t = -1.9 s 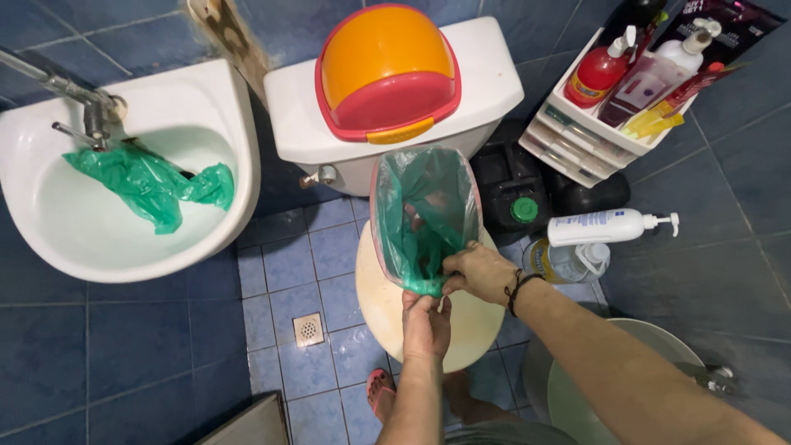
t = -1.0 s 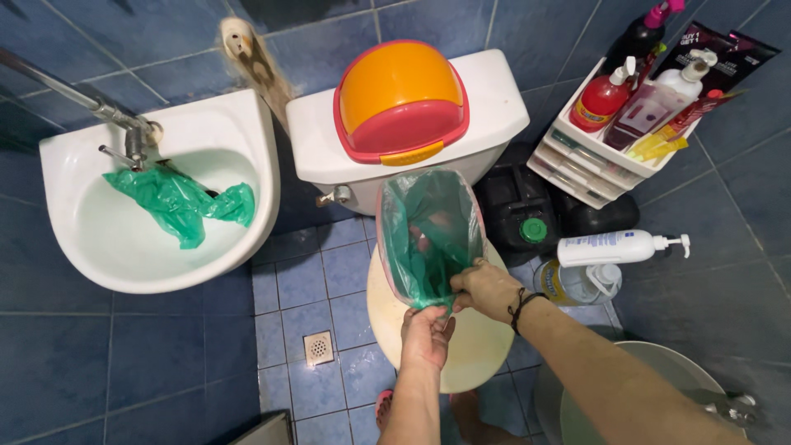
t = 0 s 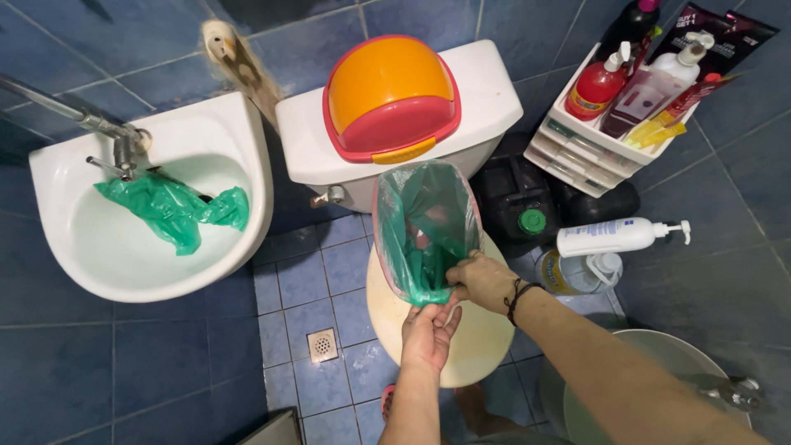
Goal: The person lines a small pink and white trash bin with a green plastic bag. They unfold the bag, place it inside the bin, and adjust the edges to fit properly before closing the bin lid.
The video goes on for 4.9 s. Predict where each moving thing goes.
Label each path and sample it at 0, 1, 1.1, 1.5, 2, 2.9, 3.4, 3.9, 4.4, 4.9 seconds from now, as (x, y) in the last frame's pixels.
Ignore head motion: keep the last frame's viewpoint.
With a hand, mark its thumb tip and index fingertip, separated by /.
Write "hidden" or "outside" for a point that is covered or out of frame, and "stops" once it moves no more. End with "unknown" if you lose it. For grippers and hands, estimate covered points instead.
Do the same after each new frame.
small pink trash bin: (426, 231) (432, 230) (434, 236) (465, 247) (459, 266) (551, 376) (515, 351) (549, 352) (556, 335) (545, 315)
green plastic bin liner: (426, 236) (430, 237) (432, 241) (460, 252) (452, 272) (507, 347) (483, 343) (517, 334) (529, 322) (514, 300)
left hand: (438, 305)/(434, 292) (429, 301)/(430, 289) (426, 308)/(428, 296) (428, 296)/(407, 303) (406, 298)/(380, 283) (422, 343)/(404, 305) (397, 330)/(379, 301) (422, 341)/(400, 305) (441, 330)/(417, 296) (432, 318)/(408, 286)
right hand: (454, 303)/(452, 285) (463, 303)/(457, 282) (460, 314)/(460, 297) (450, 347)/(448, 310) (462, 325)/(461, 294) (457, 288)/(450, 282) (473, 323)/(459, 316) (449, 323)/(444, 307) (474, 285)/(475, 270) (478, 297)/(477, 286)

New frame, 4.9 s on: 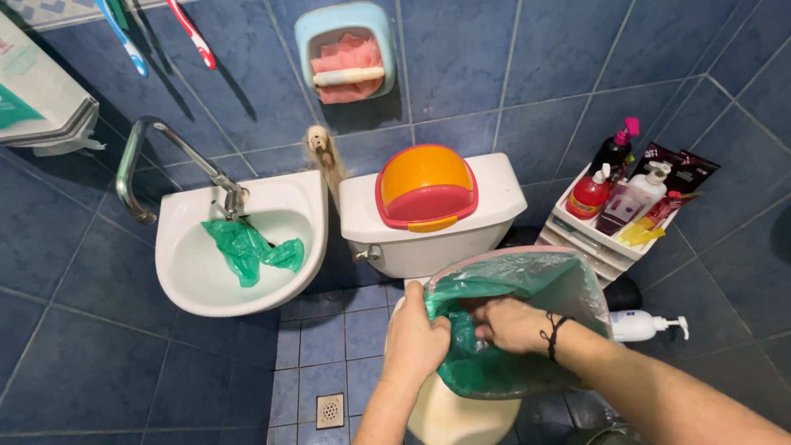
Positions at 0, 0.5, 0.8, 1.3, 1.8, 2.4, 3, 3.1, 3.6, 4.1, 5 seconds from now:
small pink trash bin: (519, 321) (531, 331) (528, 336) (518, 335) (521, 331) (513, 335) (463, 297) (462, 294) (464, 311) (430, 350) (430, 359)
green plastic bin liner: (504, 328) (515, 331) (512, 337) (501, 348) (502, 347) (495, 347) (458, 303) (459, 300) (464, 316) (444, 361) (449, 367)
left hand: (439, 318)/(424, 295) (449, 325)/(437, 293) (449, 331)/(436, 293) (439, 330)/(426, 301) (442, 325)/(427, 297) (434, 330)/(419, 309) (413, 325)/(396, 311) (415, 331)/(397, 320) (424, 348)/(385, 330) (433, 319)/(422, 300) (446, 327)/(444, 319)
right hand: (479, 335)/(480, 329) (477, 344)/(460, 336) (445, 350)/(441, 346) (479, 336)/(454, 324) (501, 335)/(483, 327) (477, 335)/(468, 315) (503, 304)/(503, 270) (511, 299)/(540, 270) (504, 324)/(516, 312) (477, 352)/(489, 334) (482, 355)/(495, 337)

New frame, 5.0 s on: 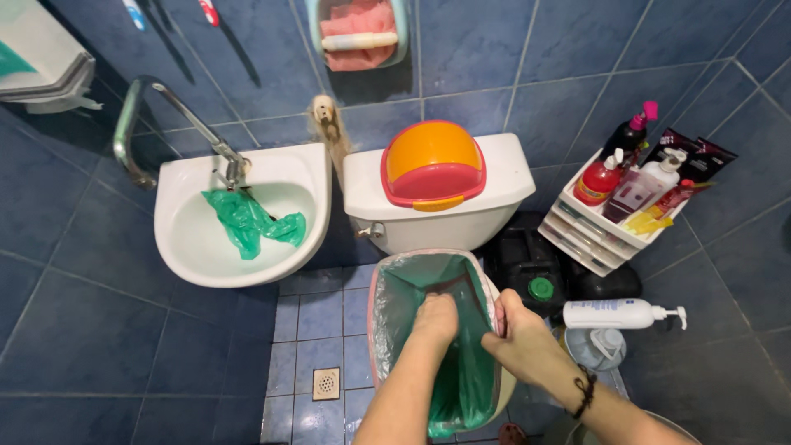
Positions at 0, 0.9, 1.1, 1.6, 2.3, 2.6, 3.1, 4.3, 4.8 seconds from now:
small pink trash bin: (435, 339) (442, 334) (440, 330) (445, 319) (451, 320) (451, 318) (453, 300) (453, 358) (453, 358)
green plastic bin liner: (450, 346) (456, 343) (453, 340) (451, 321) (457, 328) (458, 324) (453, 305) (458, 362) (458, 362)
left hand: (448, 308)/(447, 299) (456, 323)/(452, 308) (447, 307)/(442, 274) (445, 339)/(450, 336) (429, 325)/(425, 304) (438, 322)/(436, 307) (420, 314)/(408, 283) (396, 314)/(382, 281) (385, 266)/(375, 259)
right hand: (487, 337)/(502, 320) (495, 333)/(510, 318) (494, 330)/(508, 315) (498, 321)/(512, 308) (493, 322)/(506, 310) (493, 318)/(504, 305) (488, 303)/(498, 292) (463, 211)/(459, 217) (489, 186)/(482, 179)

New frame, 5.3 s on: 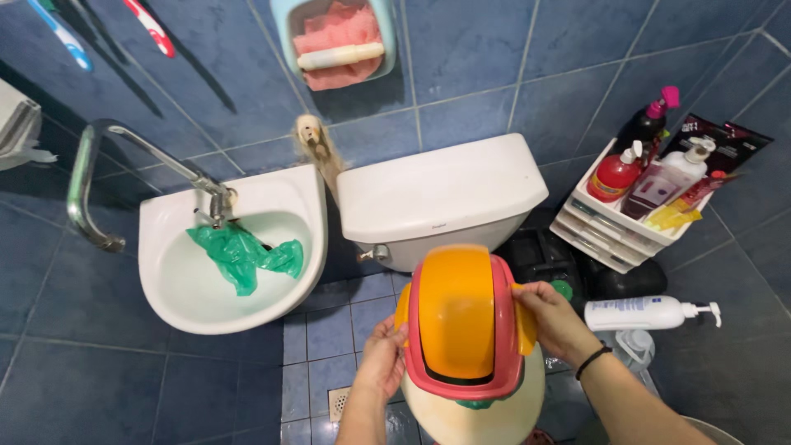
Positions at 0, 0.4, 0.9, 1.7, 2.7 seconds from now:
left hand: (402, 322)/(405, 314) (419, 339)/(409, 331) (418, 338)/(408, 330) (420, 345)/(409, 336) (418, 348)/(409, 340)
right hand: (522, 291)/(519, 293) (518, 295)/(518, 287) (517, 300)/(517, 291) (515, 307)/(515, 305) (515, 314)/(516, 313)

